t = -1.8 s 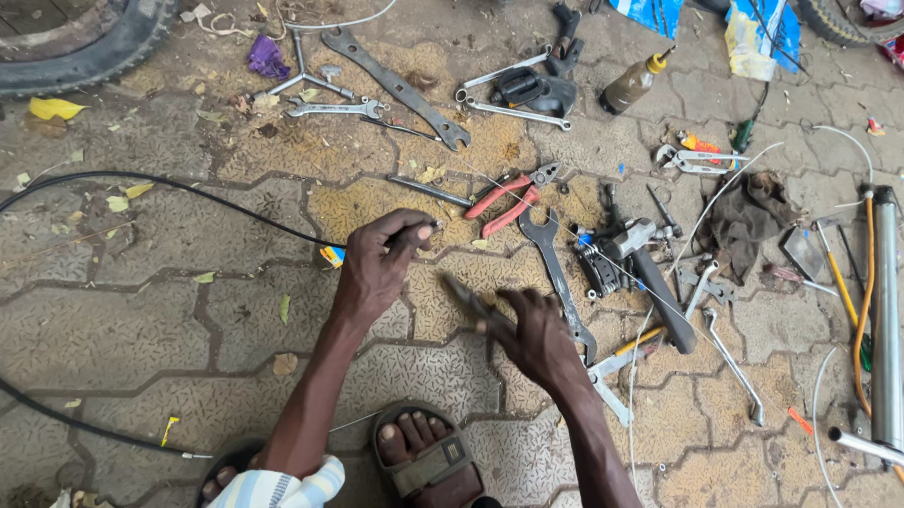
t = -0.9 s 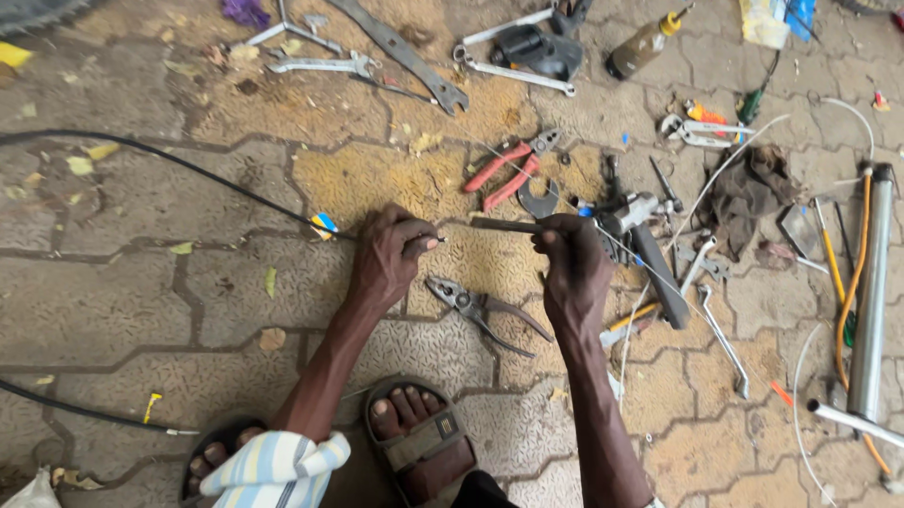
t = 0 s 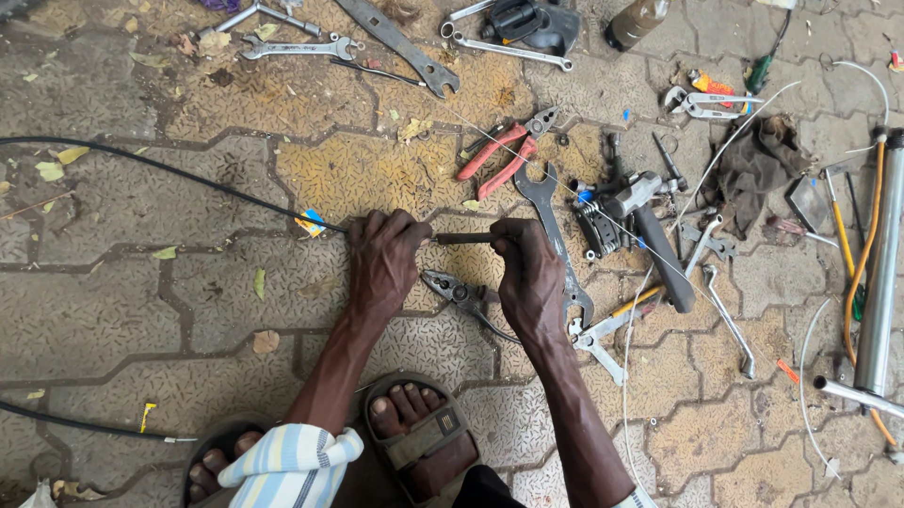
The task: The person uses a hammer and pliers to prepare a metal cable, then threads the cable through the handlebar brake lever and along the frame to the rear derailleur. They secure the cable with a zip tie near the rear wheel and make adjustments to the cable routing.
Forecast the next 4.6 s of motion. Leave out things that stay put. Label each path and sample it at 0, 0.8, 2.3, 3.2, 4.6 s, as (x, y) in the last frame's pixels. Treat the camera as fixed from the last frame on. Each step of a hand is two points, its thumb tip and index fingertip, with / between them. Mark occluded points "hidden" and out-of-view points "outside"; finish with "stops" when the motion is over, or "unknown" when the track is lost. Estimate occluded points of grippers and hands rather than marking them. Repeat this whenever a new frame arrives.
black brake cable: (56, 140) (57, 145) (122, 151) (79, 146) (140, 137)
small steel chisel: (469, 237) (460, 229) (433, 196) (403, 195) (430, 193)
thin silver wire: (593, 206) (593, 206) (611, 257) (582, 299) (582, 299)
left hand: (410, 240)/(426, 233) (424, 239)/(423, 237) (445, 227)/(442, 214) (433, 214)/(421, 207) (452, 208)/(436, 206)
right hand: (501, 239)/(499, 233) (482, 217)/(480, 215) (611, 254)/(606, 263) (444, 251)/(449, 245) (460, 235)/(457, 225)

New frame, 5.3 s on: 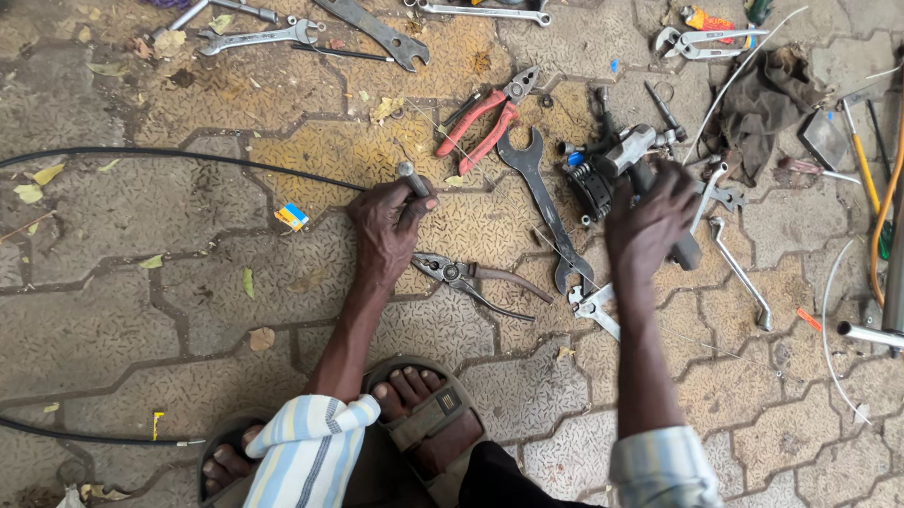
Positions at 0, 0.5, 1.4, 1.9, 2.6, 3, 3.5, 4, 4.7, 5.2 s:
black brake cable: (56, 151) (44, 153) (42, 125) outside outside outside outside hidden hidden hidden
small steel chisel: (415, 183) (430, 181) (437, 188) (417, 167) (456, 217) stops
black-handled hammer: (653, 195) (636, 214) (548, 181) (560, 243) (518, 261) stops
red-handled pliers: (487, 119) (487, 119) (487, 119) (487, 119) (487, 119) (487, 119) (487, 119) (510, 130) (499, 180) (456, 216)
left hand: (437, 197)/(427, 199) (442, 195)/(432, 194) (440, 194)/(437, 199) (430, 194)/(431, 192) (320, 97)/(313, 54) (315, 86)/(303, 57) (380, 159)/(378, 162) (384, 158)/(393, 149) (400, 154)/(413, 155) (408, 161)/(418, 174)
right hand: (635, 167)/(657, 160) (630, 189)/(621, 186) (512, 186)/(512, 161) (535, 221)/(533, 230) (445, 277)/(441, 271) (470, 264)/(465, 258) (488, 125)/(512, 117) (528, 110)/(520, 108) (498, 243)/(490, 156) (455, 278)/(448, 214)

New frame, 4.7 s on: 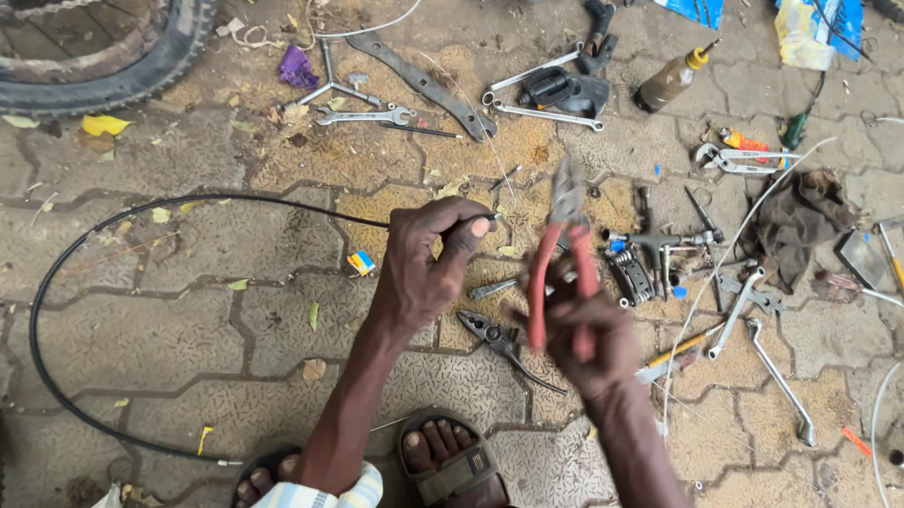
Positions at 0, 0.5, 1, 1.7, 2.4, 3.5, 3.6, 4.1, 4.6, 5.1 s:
black brake cable: (65, 254) (81, 252) (75, 258) (94, 264) (100, 267) outside outside (49, 227) outside outside
red-handled pliers: (564, 254) (519, 280) (559, 292) (512, 285) (519, 287) (502, 228) stops
left hand: (481, 222)/(489, 224) (486, 228)/(488, 240) (478, 221)/(485, 218) (488, 231)/(484, 246) (494, 242)/(496, 246) (192, 139)/(195, 152) (209, 161)/(221, 166) (350, 341)/(353, 305) (436, 296)/(443, 293) (481, 284)/(492, 281)
right hand: (555, 307)/(553, 233) (511, 335)/(509, 277) (574, 323)/(541, 253) (502, 312)/(495, 284) (505, 302)/(495, 301) (363, 451)/(348, 432) (363, 424)/(346, 409) (495, 272)/(483, 266) (497, 302)/(495, 281) (582, 255)/(577, 223)

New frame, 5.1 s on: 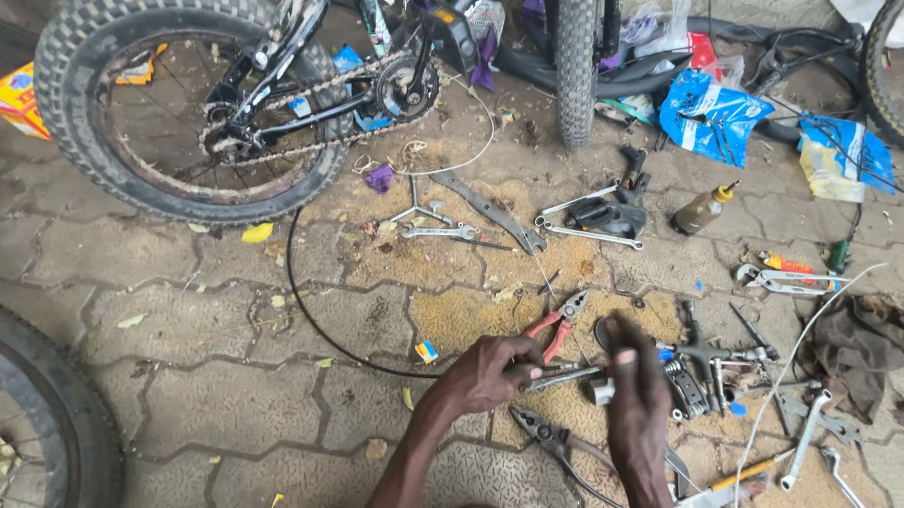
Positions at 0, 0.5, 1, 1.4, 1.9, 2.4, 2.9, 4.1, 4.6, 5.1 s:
black brake cable: (291, 268) (343, 260) (683, 30) (702, 43) (629, 55) outside outside outside outside outside
small black bicycle: (339, 78) (339, 78) (339, 78) outside outside outside outside outside outside outside
left hand: (534, 377)/(544, 376) (609, 354)/(605, 315) outside outside outside outside outside outside outside outside
right hand: (625, 354)/(620, 327) (651, 335)/(630, 326) outside outside outside outside outside outside outside outside

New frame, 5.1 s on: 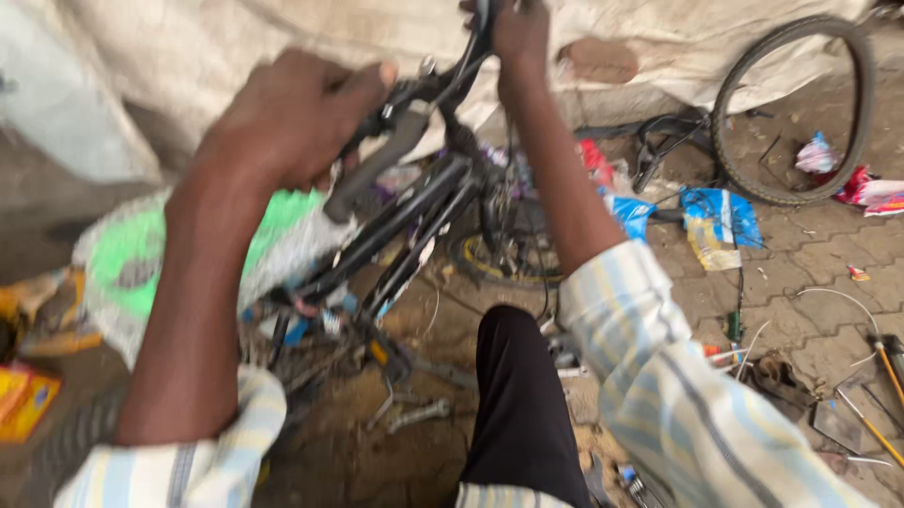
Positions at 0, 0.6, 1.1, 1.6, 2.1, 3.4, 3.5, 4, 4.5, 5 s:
black brake cable: (511, 183) (508, 227) (527, 142) (532, 155) (538, 167) (530, 167) stops
small black bicycle: (395, 240) (401, 235) (410, 231) (483, 202) (492, 202) stops
left hand: (387, 74)/(363, 124) (379, 98)/(344, 144) outside outside outside outside outside outside outside outside
right hand: outside outside/(481, 0) (511, 3)/(505, 18) (533, 4)/(519, 16) outside outside outside outside outside outside

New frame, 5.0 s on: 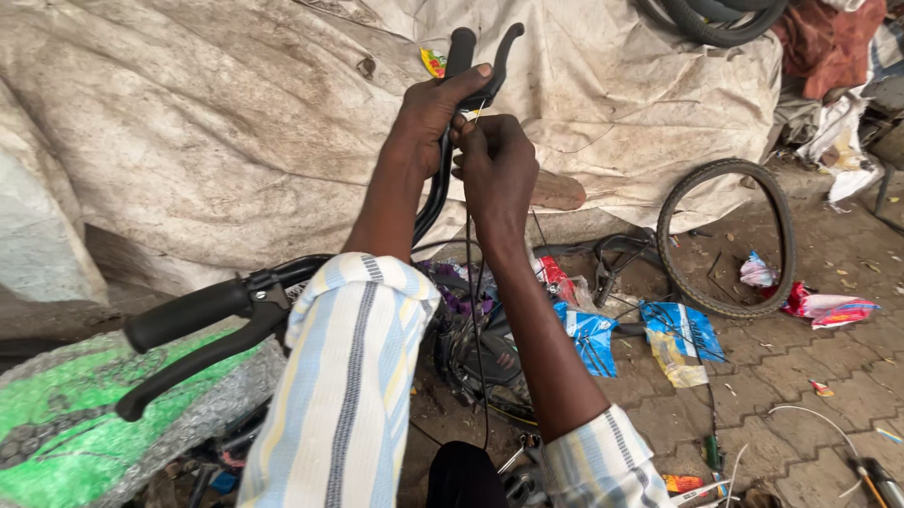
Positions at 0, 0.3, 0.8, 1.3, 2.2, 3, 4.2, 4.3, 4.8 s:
black brake cable: (473, 303) (460, 287) (439, 255) (430, 234) (445, 389) (445, 374) (446, 379) (440, 372) (509, 309)
small black bicycle: (438, 346) (438, 351) (436, 346) (430, 348) (303, 373) stops
left hand: (488, 67)/(481, 89) (476, 55)/(468, 79) (471, 52)/(459, 78) (461, 38)/(436, 67) (291, 277)/(284, 267) (263, 237)/(326, 229) outside outside (381, 500)/(386, 491)
right hand: (473, 127)/(469, 130) (454, 159)/(457, 141) (458, 114)/(449, 128) (448, 114)/(441, 130) (467, 334)/(471, 326) (446, 352)/(433, 328) (459, 263)/(440, 253) (463, 252)/(440, 242) (497, 333)/(484, 338)

